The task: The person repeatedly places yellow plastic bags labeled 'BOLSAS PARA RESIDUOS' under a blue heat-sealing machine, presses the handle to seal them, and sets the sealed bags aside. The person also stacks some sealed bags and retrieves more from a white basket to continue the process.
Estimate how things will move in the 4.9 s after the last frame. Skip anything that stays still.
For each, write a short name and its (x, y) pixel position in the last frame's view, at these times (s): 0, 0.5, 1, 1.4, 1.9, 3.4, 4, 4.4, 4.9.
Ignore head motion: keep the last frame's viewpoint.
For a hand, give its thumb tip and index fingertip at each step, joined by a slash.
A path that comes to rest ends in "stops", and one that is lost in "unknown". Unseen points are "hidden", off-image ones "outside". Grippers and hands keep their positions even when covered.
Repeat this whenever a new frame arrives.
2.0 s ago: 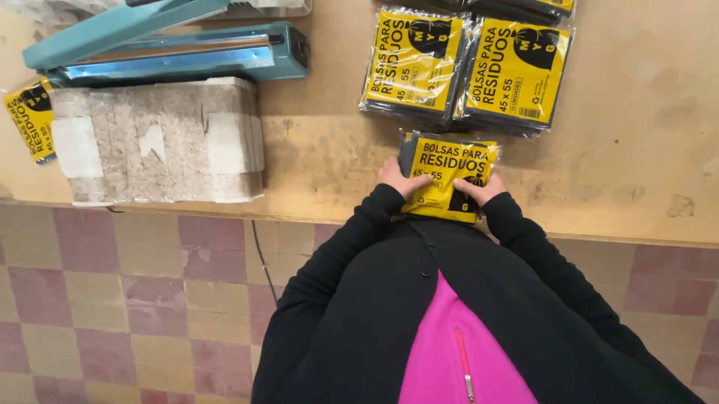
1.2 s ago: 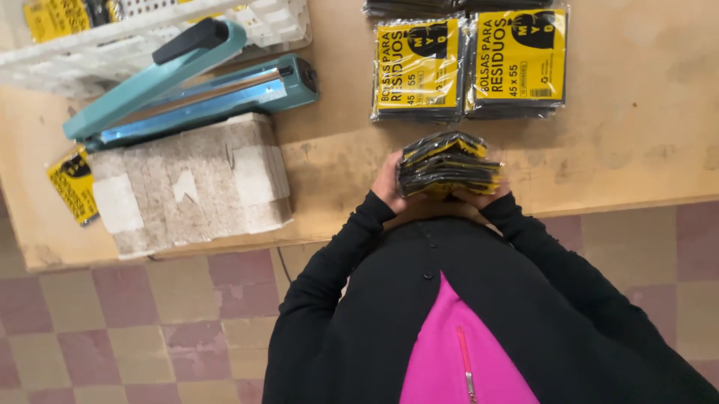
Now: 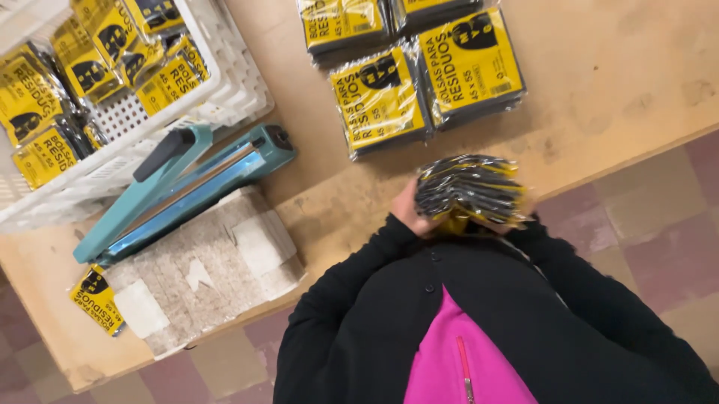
stack of yellow bag packs: (470, 194) (555, 34) outside (524, 3) hidden hidden hidden hidden hidden
stack of yellow bag packs: (47, 157) (47, 157) (47, 157) (47, 157) (47, 157) (47, 157) (102, 179) (120, 170) (144, 161)
left hand: (450, 207)/(435, 175) (544, 63)/(532, 54) (518, 15)/(511, 20) (557, 51)/(539, 67) (376, 245)/(381, 237) (154, 276)/(147, 275) (135, 197)/(104, 194) (138, 196)/(113, 194) (144, 200)/(119, 197)
right hand: (491, 201)/(490, 171) (568, 31)/(560, 23) outside outside (460, 78)/(459, 50) (165, 115)/(193, 107) (143, 126)/(158, 128) (146, 121)/(155, 124) (179, 143)/(181, 139)

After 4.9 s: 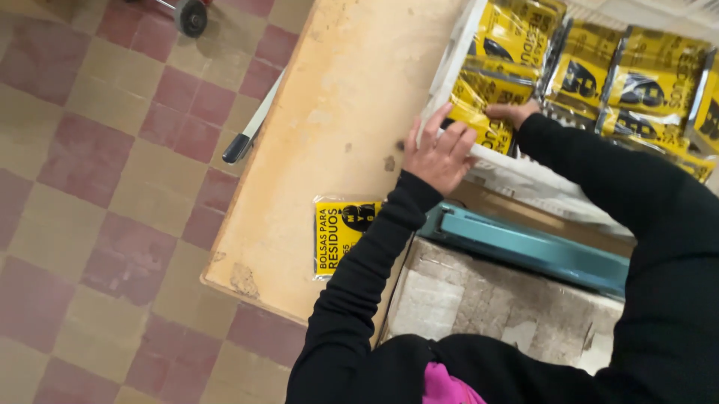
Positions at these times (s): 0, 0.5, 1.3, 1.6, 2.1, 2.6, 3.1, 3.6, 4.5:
stack of yellow bag packs: (488, 110) (606, 113) (385, 201) (394, 208) (389, 225) (400, 192) stops
stack of yellow bag packs: (518, 34) (518, 34) (518, 34) (518, 34) (518, 34) (540, 12) (546, 6) (557, 2) (305, 244)
yellow bag pack: hidden hidden hidden hidden (391, 220) (403, 185) stops
left hand: (473, 156)/(472, 132) (463, 208)/(445, 153) (382, 239)/(374, 227) (379, 244)/(367, 230) (361, 210)/(334, 194) (384, 206)/(364, 184) (385, 211)/(366, 193) (355, 221)/(343, 207) (310, 268)/(289, 255)
right hand: (487, 113)/(482, 105) (665, 80)/(633, 41) (370, 201)/(357, 200) (371, 209)/(371, 203) (533, 33)/(535, 50) (525, 15)/(557, 26) (546, 4)/(543, 13) outside (309, 220)/(286, 202)

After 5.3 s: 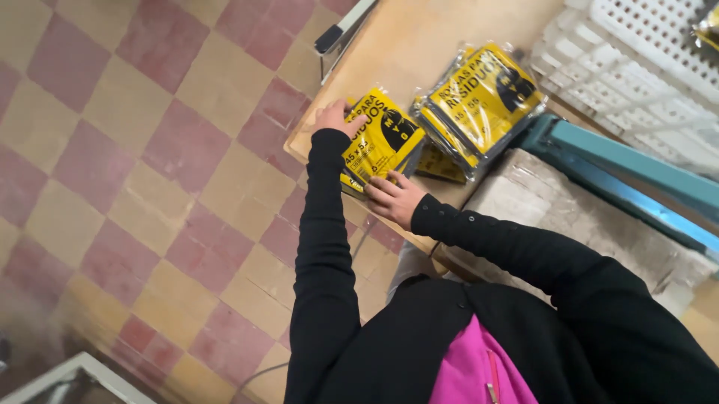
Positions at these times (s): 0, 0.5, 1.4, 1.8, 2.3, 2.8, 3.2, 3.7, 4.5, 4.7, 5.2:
stack of yellow bag packs: (376, 143) (361, 163) stops
blue heat sealer handle: (663, 177) (663, 177) (663, 177) (663, 177) (663, 177) (663, 177) (658, 191) (648, 191) (657, 195) (661, 199) (668, 199)
yellow bag pack: (380, 137) (395, 169) (575, 284) (566, 250) (584, 226) (603, 238) (583, 222) (590, 224) stops
yellow bag pack: (485, 97) (485, 97) (485, 97) (485, 97) (485, 97) (485, 97) (485, 97) (485, 97) (430, 78) (444, 81) (578, 235)
left hand: (366, 119)/(349, 108) (362, 141)/(357, 127) (540, 223)/(541, 219) (543, 178)/(540, 176) (556, 167)/(545, 167) (557, 165)/(547, 164) (554, 167)/(543, 168) (554, 169)/(541, 175) (412, 31)/(404, 31) (425, 29)/(416, 28) (527, 192)/(532, 188)
right hand: (386, 211)/(369, 202) (414, 211)/(409, 190) (631, 269)/(616, 266) (629, 232)/(626, 226) (653, 202)/(653, 205) (679, 219)/(681, 219) (640, 157)/(653, 159) (622, 162)/(637, 162) (622, 164)/(638, 169) (624, 166)/(639, 170) (629, 162)/(642, 168)

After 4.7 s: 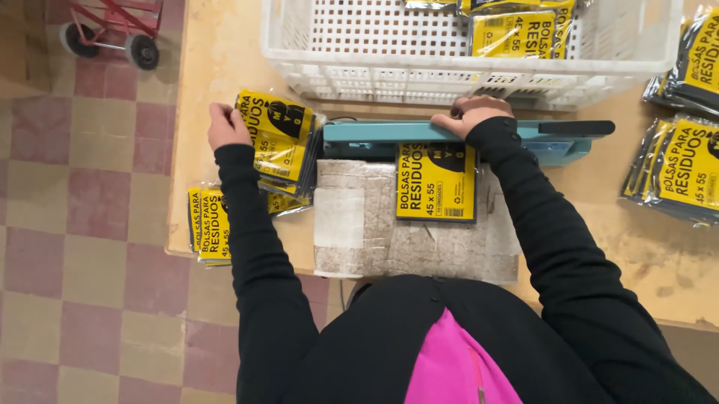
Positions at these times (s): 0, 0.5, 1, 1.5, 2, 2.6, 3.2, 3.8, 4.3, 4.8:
blue heat sealer handle: (469, 131) (469, 130) (485, 132) stops
yellow bag pack: (437, 181) (437, 181) (437, 181) (435, 174) (552, 221) (574, 245) stops
yellow bag pack: (276, 136) (346, 204) (375, 235) (382, 252) (403, 268) (435, 270) (428, 242) (425, 193) (423, 184) (425, 185)
left hand: (238, 111)/(233, 114) (303, 193)/(305, 188) (336, 200)/(337, 192) (357, 210)/(354, 210) (377, 239)/(368, 236) (391, 244)/(384, 239) (382, 205)/(386, 199) (383, 158)/(379, 155) (383, 149)/(374, 148) (383, 151)/(375, 155)
right hand: (433, 122)/(456, 117) (432, 118)/(457, 114) (463, 104)/(468, 98) (462, 155)/(487, 139) (589, 215)/(616, 201) (479, 233)/(477, 232) (477, 213)/(479, 215) (463, 150)/(475, 151) (461, 138)/(470, 136) (437, 96)/(450, 95)

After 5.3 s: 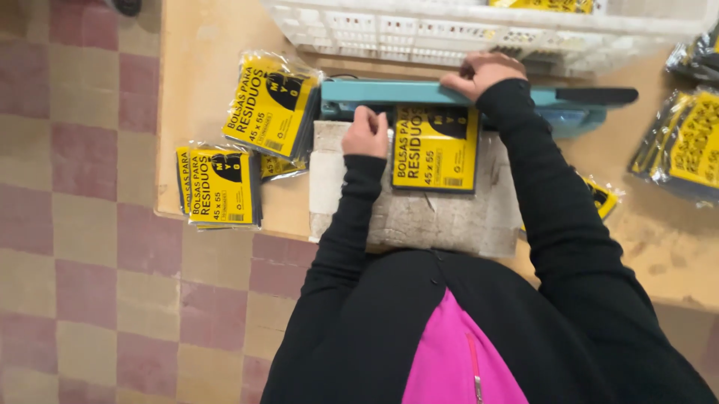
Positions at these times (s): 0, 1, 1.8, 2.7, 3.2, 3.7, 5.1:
blue heat sealer handle: (477, 94) (478, 89) (508, 95) (517, 87) (517, 87) (517, 87) (479, 93)
yellow bag pack: (435, 147) (435, 147) (435, 147) (560, 196) (587, 205) stops
yellow bag pack: (271, 103) (271, 110) (289, 191) (410, 232) (445, 202) (442, 150) (437, 150)
left hand: (381, 110)/(373, 119) (237, 80)/(230, 83) (234, 177)/(231, 181) (345, 217)/(348, 212) (393, 172)/(394, 170) (396, 115)/(389, 117) (296, 95)/(287, 104)
right hand: (442, 80)/(467, 73) (437, 81)/(464, 73) (492, 71)/(490, 71) (586, 189)/(606, 183) (484, 171)/(476, 163) (479, 97)/(483, 98) (441, 89)/(465, 81)

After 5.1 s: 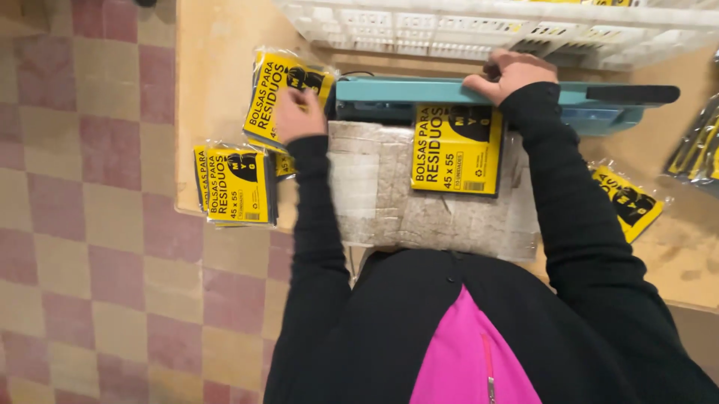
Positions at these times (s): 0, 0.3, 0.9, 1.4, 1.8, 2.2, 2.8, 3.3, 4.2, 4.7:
blue heat sealer handle: (503, 92) (503, 98) (501, 95) (529, 106) (566, 110) (566, 110) (566, 110) (566, 110) (521, 99) (510, 104)
yellow bag pack: (457, 149) (457, 149) (457, 149) (457, 149) (457, 152) (572, 180) (632, 219) stops
yellow bag pack: (286, 98) (288, 108) (284, 104) (279, 129) (358, 205) (449, 247) (463, 188) (463, 159) (462, 152) (467, 158)
left hand: (311, 90)/(302, 100) (255, 74)/(244, 79) (249, 68)/(238, 68) (239, 116)/(235, 119) (294, 180)/(294, 184) (365, 221)/(358, 225) (409, 151)/(408, 150) (420, 115)/(407, 120) (421, 116)/(411, 122) (337, 104)/(330, 116)
right hand: (461, 85)/(487, 76) (460, 85)/(488, 76) (455, 80)/(483, 73) (492, 82)/(495, 76) (478, 135)/(512, 122) (596, 172)/(620, 160) (508, 154)/(504, 149) (507, 109)/(515, 112) (483, 73)/(505, 73) (476, 96)/(501, 83)

